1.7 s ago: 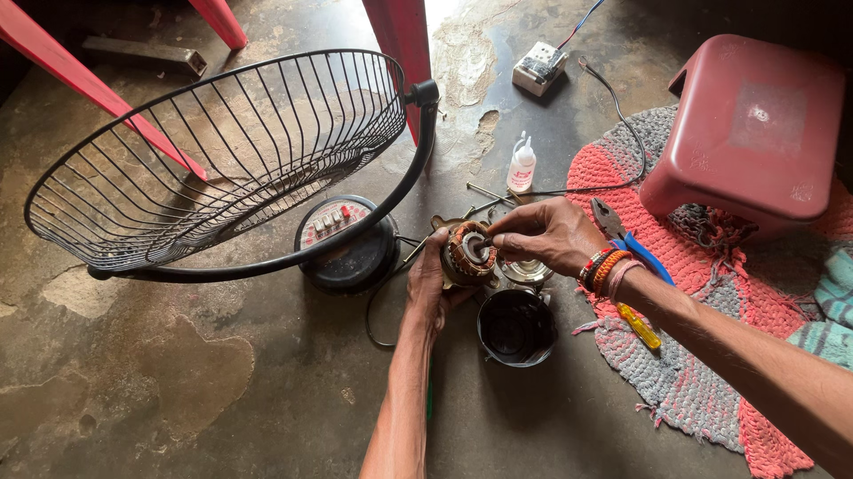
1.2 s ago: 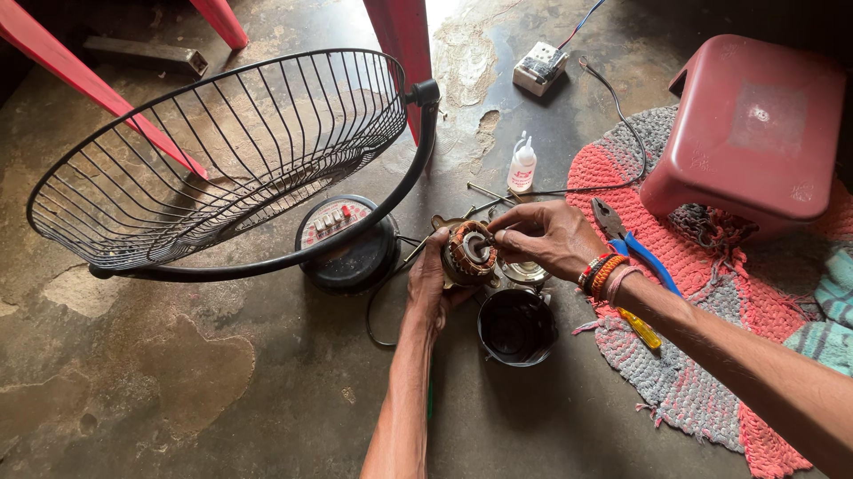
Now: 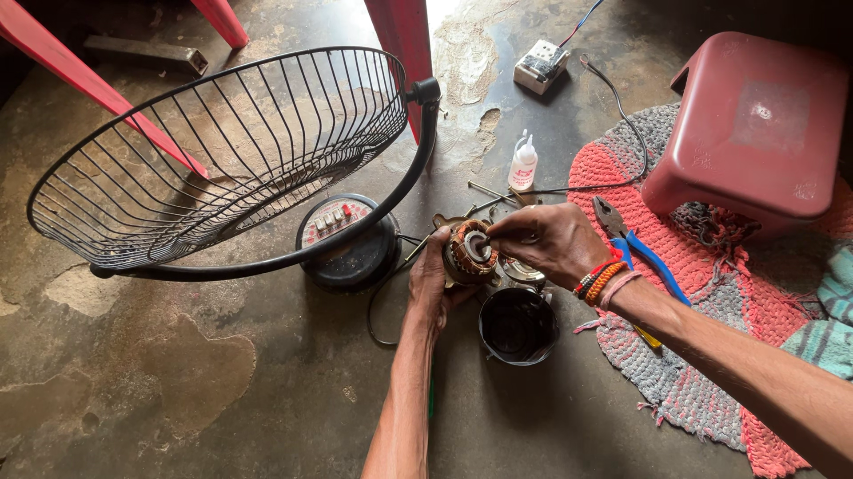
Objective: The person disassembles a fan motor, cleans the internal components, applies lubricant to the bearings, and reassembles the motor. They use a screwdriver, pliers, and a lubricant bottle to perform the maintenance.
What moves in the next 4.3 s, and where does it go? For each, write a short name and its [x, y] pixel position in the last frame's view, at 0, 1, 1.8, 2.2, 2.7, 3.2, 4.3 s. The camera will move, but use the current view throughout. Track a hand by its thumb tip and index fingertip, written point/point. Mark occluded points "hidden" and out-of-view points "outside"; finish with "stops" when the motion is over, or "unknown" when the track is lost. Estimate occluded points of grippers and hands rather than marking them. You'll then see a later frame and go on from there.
left hand: [438, 230]/[459, 233] [445, 229]/[462, 230] [473, 227]/[433, 214] [477, 233]/[464, 232] [481, 231]/[470, 233] [478, 232]/[467, 231] [482, 231]/[474, 233]
right hand: [496, 246]/[491, 232] [495, 244]/[497, 238] [497, 249]/[497, 234] [492, 243]/[493, 230] [494, 234]/[491, 223] stops

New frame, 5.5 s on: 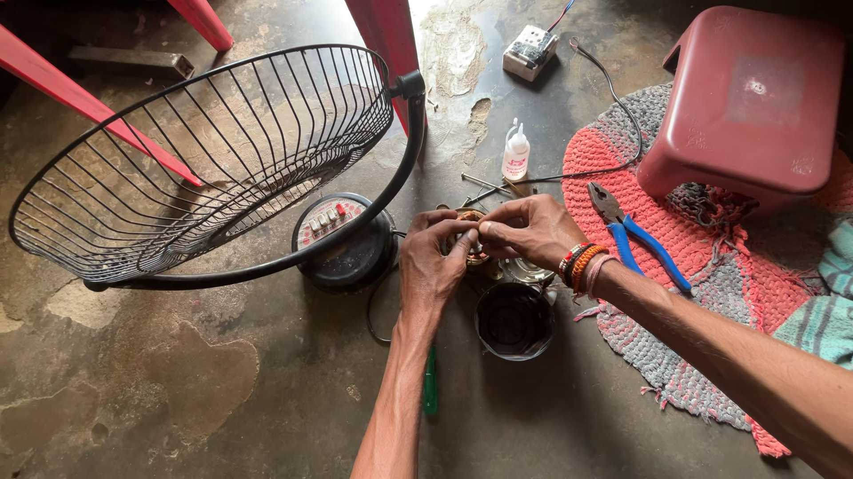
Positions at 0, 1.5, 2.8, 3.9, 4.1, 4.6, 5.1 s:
round metal motor end cover: [525, 266] [525, 266] [525, 266] [525, 266] [525, 266] [525, 266] [546, 246]
left hand: [474, 234]/[472, 224] [478, 237]/[470, 224] [476, 224]/[469, 237] [473, 235]/[471, 226] [479, 240]/[476, 226] [487, 243]/[479, 223] [530, 262]/[523, 261]
right hand: [485, 227]/[480, 229] [488, 227]/[484, 229] [487, 220]/[480, 221] [490, 232]/[479, 229] [491, 234]/[479, 230] [524, 221]/[518, 209] [546, 228]/[545, 243]

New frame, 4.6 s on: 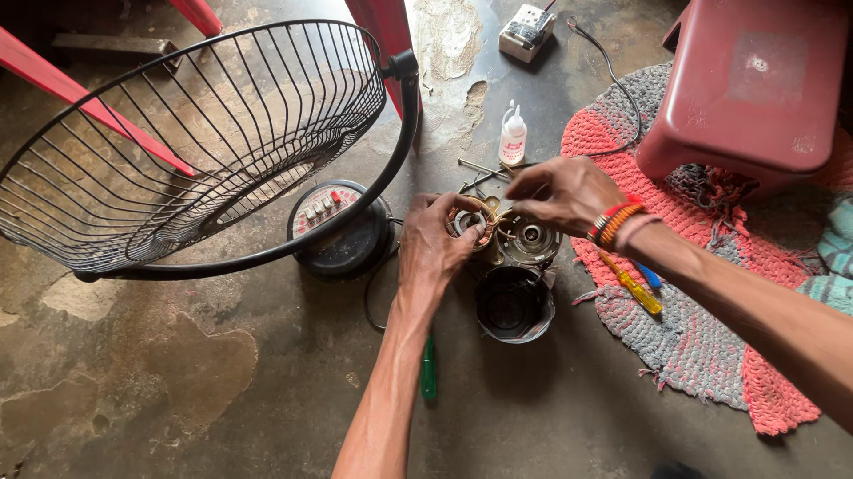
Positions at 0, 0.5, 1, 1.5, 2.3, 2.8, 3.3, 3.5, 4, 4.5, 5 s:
round metal motor end cover: [528, 238] [538, 229] [539, 232] [537, 228] [535, 222] [537, 228] [529, 231] [526, 229] [530, 230] [526, 226] [504, 224]
left hand: [482, 228]/[473, 208] [526, 247]/[519, 247] [514, 245]/[520, 198] [522, 261]/[528, 179] [532, 257]/[520, 191] [553, 251]/[525, 191] [550, 267]/[519, 212] [544, 266]/[520, 238] [551, 265]/[528, 240] [553, 234]/[525, 238] [516, 227]/[491, 227]
right hand: [520, 205]/[514, 194] [543, 212]/[542, 228] [532, 234]/[548, 203] [527, 232]/[545, 209] [523, 222]/[566, 182] [522, 228]/[539, 193] [546, 208]/[544, 231] [551, 207]/[546, 231] [550, 207]/[545, 231] [563, 192]/[549, 219] [537, 224]/[534, 213]

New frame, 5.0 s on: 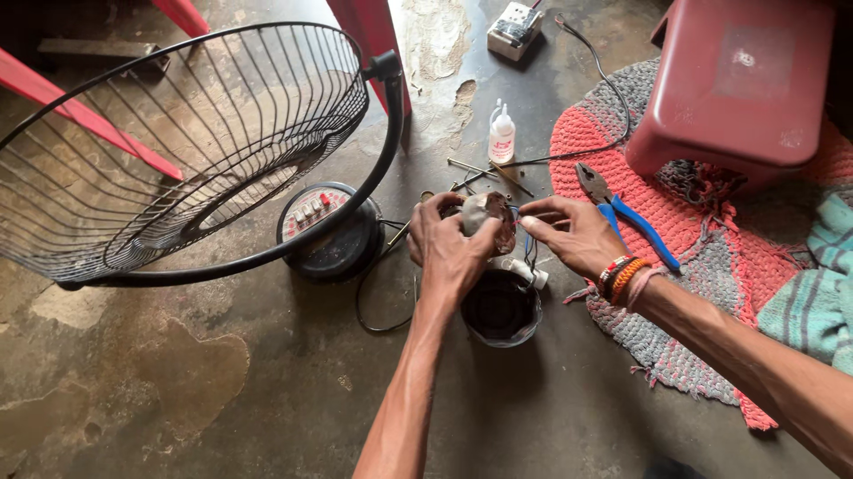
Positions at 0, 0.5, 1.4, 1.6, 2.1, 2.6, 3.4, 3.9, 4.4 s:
round metal motor end cover: [488, 222] [484, 219] [511, 210] [512, 208] [514, 202] [509, 201] [517, 206] stops
left hand: [503, 226]/[480, 226] [487, 214]/[477, 228] [492, 223]/[487, 219] [508, 215]/[504, 213] [515, 212]/[512, 211] [492, 215]/[495, 206] [495, 213]/[492, 198] [494, 193]/[493, 189] [502, 195]/[498, 190]
right hand: [524, 222]/[523, 212] [495, 261]/[504, 210] [541, 210]/[539, 201] [552, 209]/[539, 204] [556, 205]/[544, 205] [552, 200]/[539, 205] [529, 217]/[540, 207] [537, 225]/[546, 241] [537, 230]/[539, 231]

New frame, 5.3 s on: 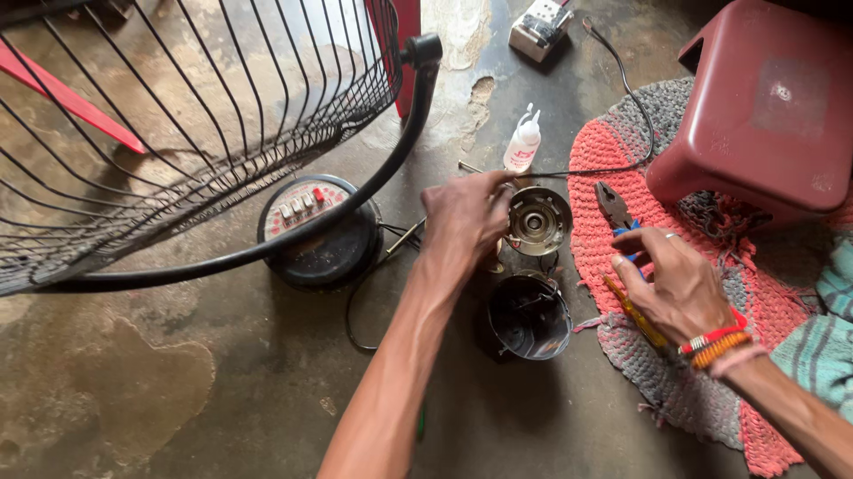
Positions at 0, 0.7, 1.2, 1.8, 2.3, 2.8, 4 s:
green-handled screwdriver: hidden [416, 386] [584, 146] [547, 184] [558, 173] [570, 189] [588, 183]
left hand: [508, 189]/[512, 179] [406, 239]/[416, 227] [495, 244]/[476, 164] [532, 257]/[514, 192] [534, 254]/[512, 190] [537, 258]/[516, 189] [540, 252]/[518, 184]
right hand: [614, 257]/[621, 241] [418, 360]/[408, 359] [568, 168]/[582, 115] [561, 197]/[563, 139] [565, 186]/[570, 127] [558, 208]/[581, 152] [573, 199]/[620, 157]

